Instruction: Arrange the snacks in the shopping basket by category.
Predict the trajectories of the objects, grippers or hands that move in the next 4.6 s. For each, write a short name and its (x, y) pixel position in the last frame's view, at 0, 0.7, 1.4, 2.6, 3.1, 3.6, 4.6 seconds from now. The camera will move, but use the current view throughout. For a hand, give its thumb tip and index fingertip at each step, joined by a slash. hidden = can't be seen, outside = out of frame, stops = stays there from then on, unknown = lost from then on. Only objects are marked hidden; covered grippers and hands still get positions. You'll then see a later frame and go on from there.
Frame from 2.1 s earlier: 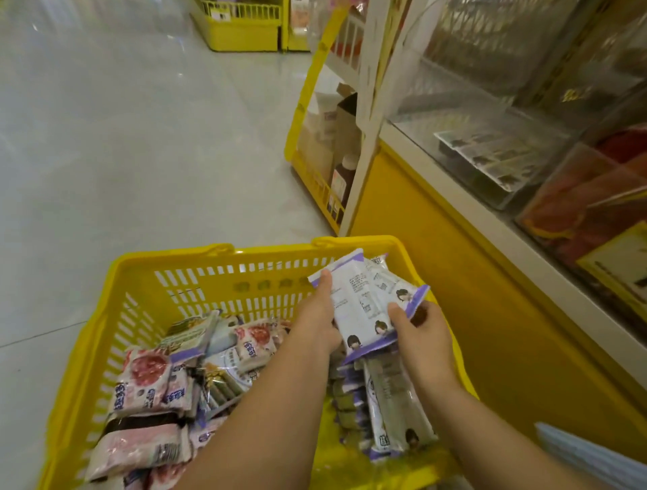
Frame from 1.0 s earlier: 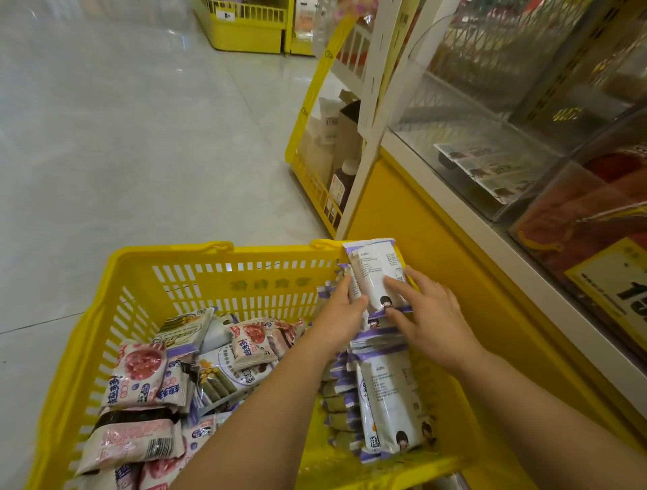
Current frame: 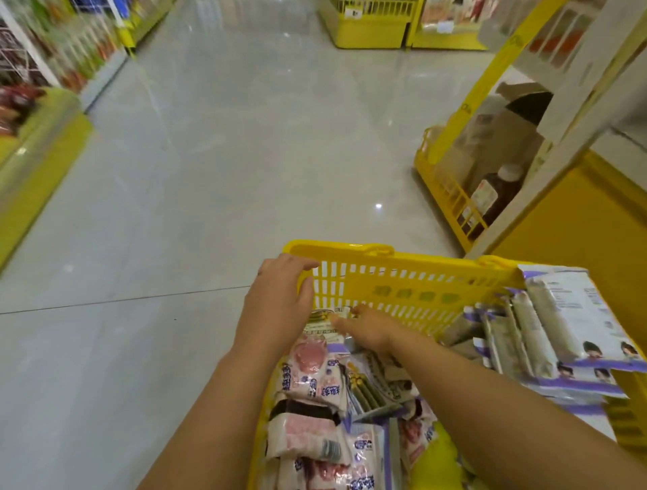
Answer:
white and purple seaweed roll packet: (326, 327) (343, 315) (565, 360) (616, 456) (627, 468) stops
white and purple seaweed roll packet: (369, 384) (369, 384) (369, 384) (369, 384) (369, 384) (388, 365) (405, 338)
left hand: (307, 276)/(315, 260) (316, 270)/(322, 255) (523, 318)/(507, 304) (631, 444)/(555, 390) (520, 408)/(511, 390) (371, 372)/(360, 342) (373, 341)/(367, 341)
right hand: (328, 319)/(355, 310) (349, 305)/(366, 294) (629, 338)/outside (629, 439)/(631, 371) (579, 399)/(564, 361) (383, 382)/(401, 344) (387, 347)/(387, 328)

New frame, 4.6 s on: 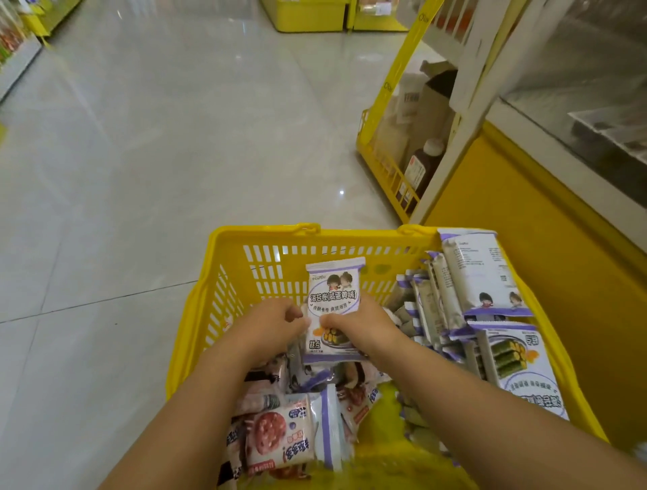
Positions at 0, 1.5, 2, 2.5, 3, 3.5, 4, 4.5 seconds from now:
white and purple seaweed roll packet: (334, 308) (537, 385) (570, 415) (589, 417) stops
white and purple seaweed roll packet: (303, 369) (347, 320) (502, 270) (512, 272) stops
white and purple seaweed roll packet: (329, 426) (329, 426) (329, 426) (329, 426) (329, 426) (340, 437) (351, 476) (426, 367)
left hand: (310, 316)/(306, 317) (351, 310)/(327, 260) (495, 255)/(454, 209) (404, 289)/(394, 255) (223, 320)/(228, 296) (232, 321)/(237, 299) (244, 380)/(251, 358) (350, 354)/(350, 335)
right hand: (322, 320)/(322, 302) (484, 375)/(493, 319) (540, 349)/(549, 311) (454, 405)/(460, 338) (334, 402)/(331, 364) (320, 428)/(309, 411) (353, 481)/(333, 470) (440, 379)/(443, 363)

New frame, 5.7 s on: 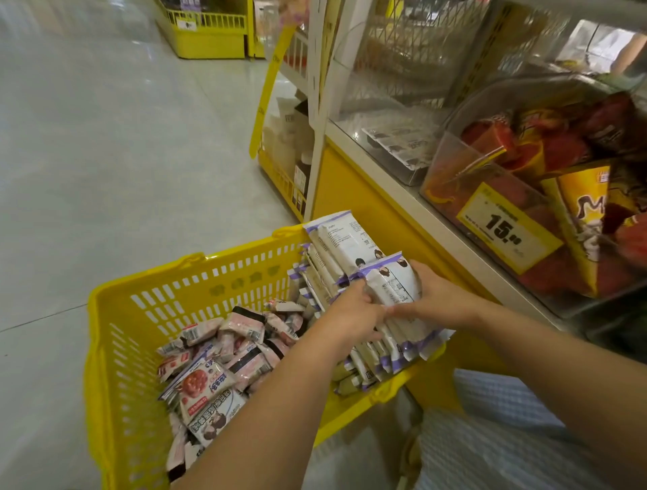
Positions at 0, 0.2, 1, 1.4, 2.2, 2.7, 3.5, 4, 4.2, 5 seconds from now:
white and purple seaweed roll packet: (396, 298) (396, 297) (409, 304) stops
white and purple seaweed roll packet: (215, 412) (215, 412) (215, 412) (217, 417) (231, 294) (338, 220) (353, 222) stops
bunch of small pink snack packets: (227, 364) (227, 364) (227, 364) (227, 364) (227, 364) (227, 364) (227, 364) (227, 364) (227, 364) (231, 338)
left hand: (386, 312)/(384, 288) (365, 305)/(353, 278) (141, 320)/(155, 305) (138, 314)/(152, 302) (194, 280)/(178, 261) (333, 223)/(289, 189) (281, 263)/(273, 249) (193, 317)/(203, 298) (169, 313)/(183, 306) (252, 341)/(261, 309)
right hand: (385, 310)/(394, 268) (381, 309)/(397, 250) (235, 383)/(239, 366) (217, 420)/(232, 397) (243, 288)/(240, 277) (367, 282)/(378, 229) (353, 257)/(359, 215) (250, 375)/(245, 340) (253, 346)/(260, 321) (259, 334)/(272, 299)

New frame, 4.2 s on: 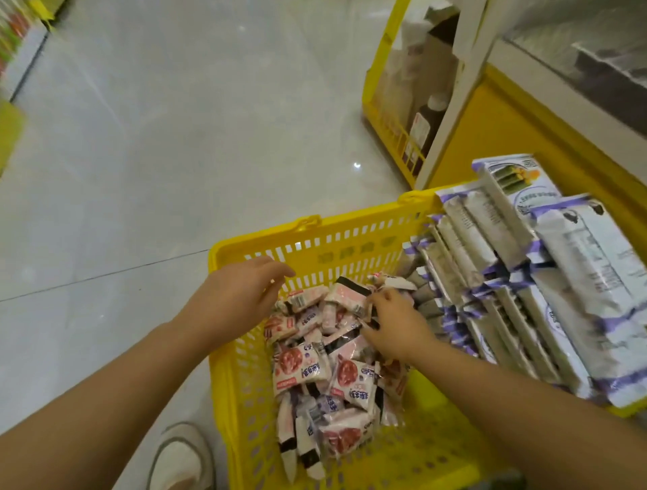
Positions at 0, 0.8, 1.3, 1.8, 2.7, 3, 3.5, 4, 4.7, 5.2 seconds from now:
bunch of small pink snack packets: (334, 369) (352, 345) (340, 355) (327, 356) (333, 365) (333, 361) (324, 369) (332, 370) stops
left hand: (284, 281)/(296, 274) (354, 316)/(364, 282) (296, 320)/(319, 319) (273, 338)/(306, 303) (318, 365)/(321, 317) (317, 348)/(316, 313) (319, 271)/(326, 256) (315, 356)/(326, 339) (315, 350)/(328, 336) (317, 346)/(326, 336)
right hand: (359, 324)/(367, 297) (362, 310)/(376, 272) (368, 322)/(356, 288) (329, 378)/(308, 351) (353, 291)/(358, 295) (359, 298)/(362, 286) (306, 343)/(303, 316) (385, 383)/(377, 309) (367, 338)/(368, 355) (360, 379)/(355, 353)

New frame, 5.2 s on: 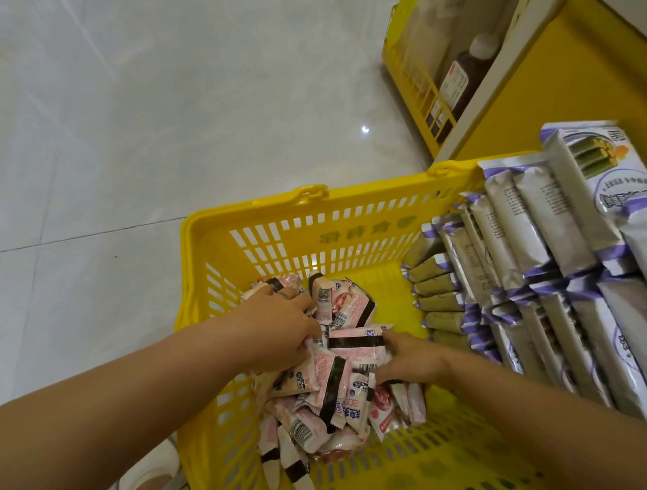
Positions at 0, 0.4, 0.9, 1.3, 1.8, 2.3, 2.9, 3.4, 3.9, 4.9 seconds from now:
bunch of small pink snack packets: (334, 369) (330, 367) (330, 372) (330, 370) (340, 379) (303, 383) (318, 375) (322, 378) (323, 377) (313, 371)
left hand: (313, 341)/(325, 328) (313, 343)/(325, 327) (312, 339)/(324, 327) (312, 341)/(324, 326) (291, 330)/(309, 305) (294, 288)/(316, 271) (303, 426)/(333, 360) (318, 415)/(338, 356) (306, 334)/(296, 328) (287, 324)/(309, 284)
right hand: (360, 378)/(356, 346) (351, 344)/(356, 335) (351, 354)/(350, 347) (360, 359)/(357, 348) (393, 360)/(388, 345) (265, 450)/(264, 371) (368, 428)/(358, 412) (386, 389)/(399, 366) (363, 299)/(374, 295) (347, 349)/(340, 321)

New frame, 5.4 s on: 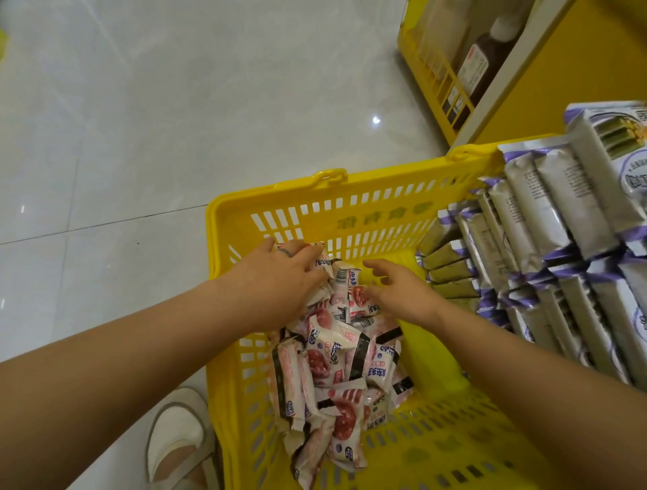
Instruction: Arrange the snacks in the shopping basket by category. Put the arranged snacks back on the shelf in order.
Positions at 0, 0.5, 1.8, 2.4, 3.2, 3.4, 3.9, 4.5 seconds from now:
bunch of small pink snack packets: (334, 359) (401, 420) (401, 420) (401, 420) hidden hidden hidden hidden
left hand: (309, 302)/(331, 263) (559, 256)/(572, 210) outside unknown
right hand: (361, 284)/(361, 256) (621, 249)/(582, 219) outside unknown

